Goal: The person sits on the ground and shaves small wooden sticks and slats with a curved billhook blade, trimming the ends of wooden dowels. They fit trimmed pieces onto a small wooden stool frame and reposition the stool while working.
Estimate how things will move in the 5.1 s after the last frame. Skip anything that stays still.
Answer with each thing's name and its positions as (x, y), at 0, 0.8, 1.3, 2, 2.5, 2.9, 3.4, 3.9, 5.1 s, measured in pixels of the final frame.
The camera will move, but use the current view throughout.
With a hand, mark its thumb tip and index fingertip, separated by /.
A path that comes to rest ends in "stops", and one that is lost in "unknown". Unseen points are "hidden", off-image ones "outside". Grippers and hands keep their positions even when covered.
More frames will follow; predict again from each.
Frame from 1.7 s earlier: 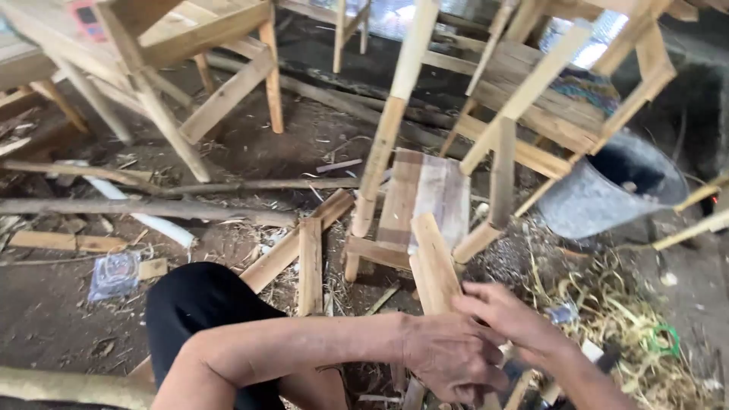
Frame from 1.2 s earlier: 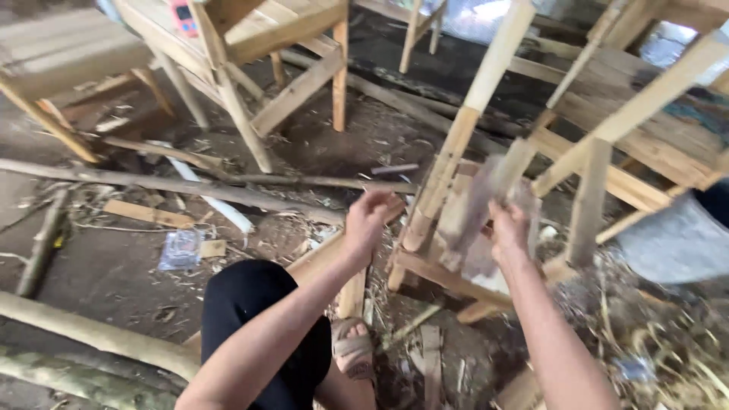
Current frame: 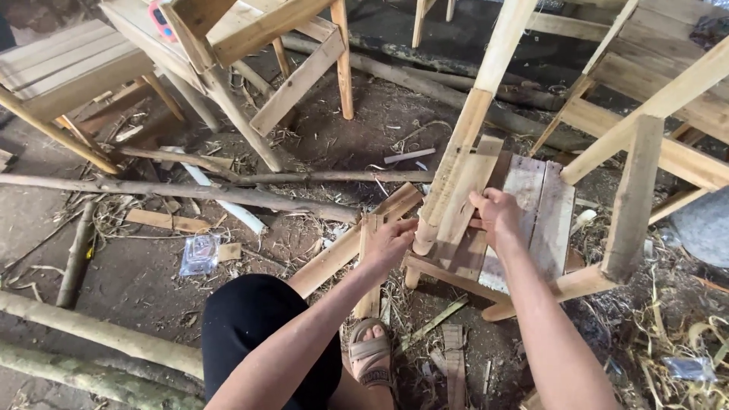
notched wooden slat: (467, 199) (462, 203) (436, 201) (468, 194) (458, 202) (461, 202) (529, 233) (663, 400) (586, 389)
left hand: (412, 237)/(421, 221) (413, 241)/(425, 227) (393, 250)/(399, 231) (406, 244)/(417, 231) (401, 252)/(412, 234) (406, 248)/(421, 230) (475, 299)/(466, 278) outside (570, 393)/(558, 383)
right hand: (476, 191)/(483, 193) (456, 199)/(462, 216) (473, 216)/(474, 222) (467, 202)/(464, 205) (470, 197)/(472, 199) (464, 198)/(465, 218) (522, 256)/(524, 280) outside outside

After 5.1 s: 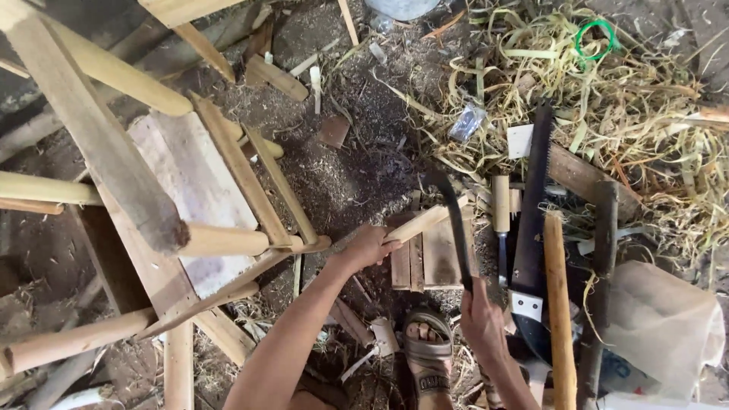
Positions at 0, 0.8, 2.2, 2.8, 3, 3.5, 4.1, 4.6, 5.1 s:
curved billhook: (460, 241) (483, 221) (457, 238) (447, 241) (467, 219) (461, 235) (472, 224) (464, 227) (460, 241)
left hand: (400, 247)/(393, 244) (398, 245)/(388, 246) (396, 252)/(388, 246) (390, 248)/(384, 241) (388, 249)/(385, 243) (390, 252)/(383, 247) (393, 255)/(378, 253) (390, 255)/(382, 247) (389, 253)/(375, 254)
right hand: (470, 294)/(464, 285) (482, 282)/(477, 287) (453, 280)/(457, 279) (458, 280)/(461, 271) (475, 273)/(471, 284) (476, 276)/(472, 279) (473, 280)/(477, 278) (471, 275)/(470, 283) (466, 281)/(466, 269)

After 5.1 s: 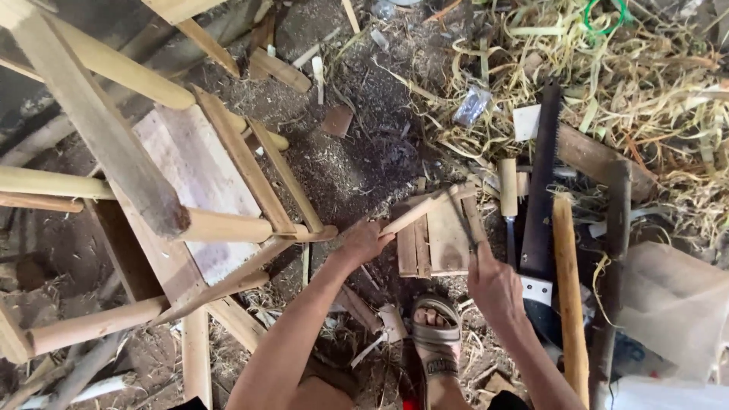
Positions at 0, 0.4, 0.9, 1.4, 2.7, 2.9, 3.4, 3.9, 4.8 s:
curved billhook: (464, 219) (448, 223) (456, 220) (456, 224) (492, 210) (493, 197) (452, 230) (456, 225) (469, 213)
right hand: (472, 261)/(473, 249) (460, 258)/(463, 251) (446, 255)/(453, 261) (450, 258)/(459, 279) (489, 253)/(494, 238) (498, 261)/(491, 251) (462, 270)/(463, 273) (461, 270)/(458, 287) (475, 262)/(474, 258)

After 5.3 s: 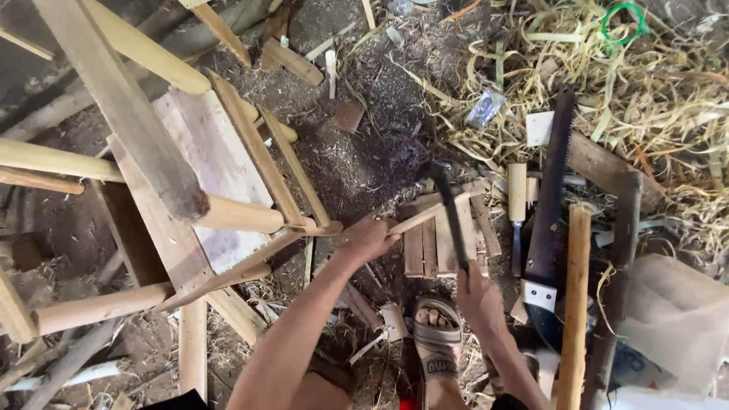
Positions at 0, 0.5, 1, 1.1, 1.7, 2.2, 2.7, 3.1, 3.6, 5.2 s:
notched wooden slat: (415, 220) (422, 221) (420, 215) (417, 217) (416, 217) (426, 217) (422, 212) (423, 216) (421, 212) (416, 298)
curved billhook: (456, 230) (466, 223) (480, 225) (462, 227) (464, 226) (495, 210) (470, 217) (470, 221) (463, 222) (381, 400)
left hand: (404, 242)/(396, 236) (409, 238)/(404, 228) (406, 236)/(398, 228) (405, 239)/(392, 237) (402, 237)/(387, 246) (415, 236)/(407, 229) (412, 236)/(399, 235) (411, 236)/(397, 236) (408, 235)/(394, 238) (370, 331)/(366, 276)
right hand: (462, 273)/(459, 275) (460, 273)/(463, 267) (479, 273)/(480, 259) (458, 271)/(462, 262) (462, 264)/(470, 251) (484, 267)/(492, 258) (475, 265)/(483, 266) (467, 261)/(474, 252) (472, 263)/(480, 253) (495, 315)/(504, 301)

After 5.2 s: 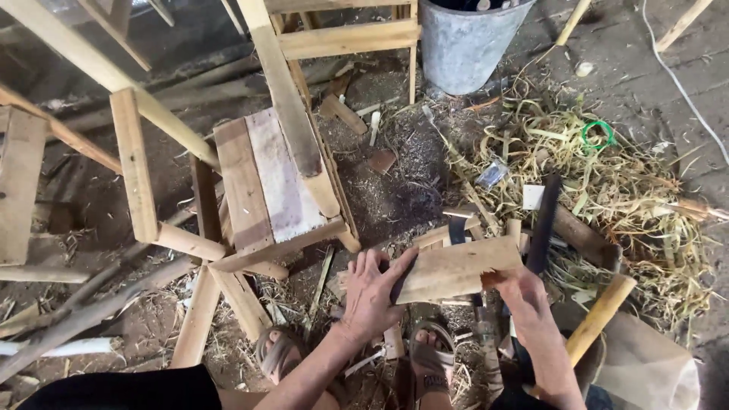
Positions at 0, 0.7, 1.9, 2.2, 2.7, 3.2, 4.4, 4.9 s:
notched wooden slat: (444, 273) (433, 277) (398, 278) (416, 271) (462, 270) (457, 277) (451, 273) (438, 298)
curved billhook: (458, 231) (458, 231) (490, 251) (523, 308) (505, 287) (488, 272) (499, 264) (519, 262)
left hand: (399, 302)/(411, 246) (433, 305)/(446, 307) (404, 280)/(409, 261) (429, 278)/(433, 260) (446, 274)/(485, 253) (427, 270)/(476, 261) (427, 298)/(457, 256) (454, 306)/(460, 305)
right hand: (504, 289)/(510, 286) (484, 260)/(486, 250) (490, 285)/(483, 283) (503, 324)/(490, 257) (483, 330)/(481, 275) (473, 317)/(482, 271) (482, 312)/(492, 253) (520, 316)/(481, 276)

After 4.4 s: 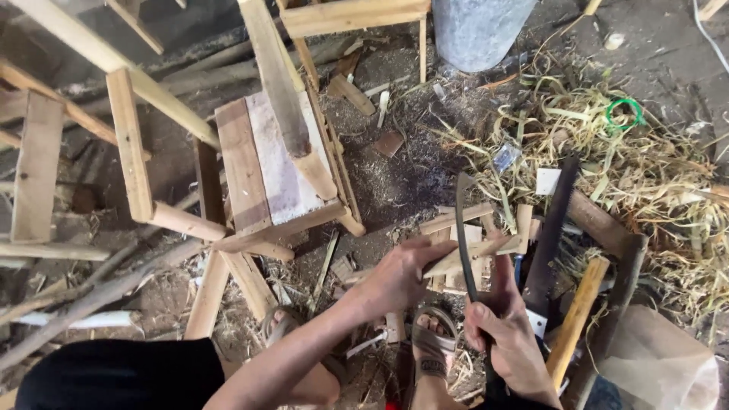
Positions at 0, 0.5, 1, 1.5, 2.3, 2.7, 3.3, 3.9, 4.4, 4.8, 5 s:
notched wooden slat: (444, 263) (430, 288) (420, 269) (451, 256) (450, 261) (448, 277) (404, 282) (324, 251) (213, 247) (130, 126) (172, 149)
curved billhook: (465, 256) (489, 254) (482, 254) (479, 259) (470, 254) (467, 256) (491, 239) (456, 256) (404, 311) (404, 311) hidden
left hand: (419, 288)/(451, 246) (446, 297)/(453, 297) (434, 273)/(450, 263) (422, 251)/(466, 244) (411, 260)/(462, 237) (427, 291)/(463, 253) (414, 258)/(428, 255) (280, 193)/(347, 221) (91, 163)/(228, 190) outside (13, 176)/(53, 163)
right hand: (468, 305)/(486, 244) (508, 310)/(473, 267) (503, 303)/(458, 269) (501, 311)/(490, 265) (468, 301)/(478, 243) (464, 301)/(479, 250) (492, 266)/(501, 217) (457, 243)/(468, 228) (314, 322)/(319, 273) (197, 233)/(201, 231) (205, 199)/(215, 197)

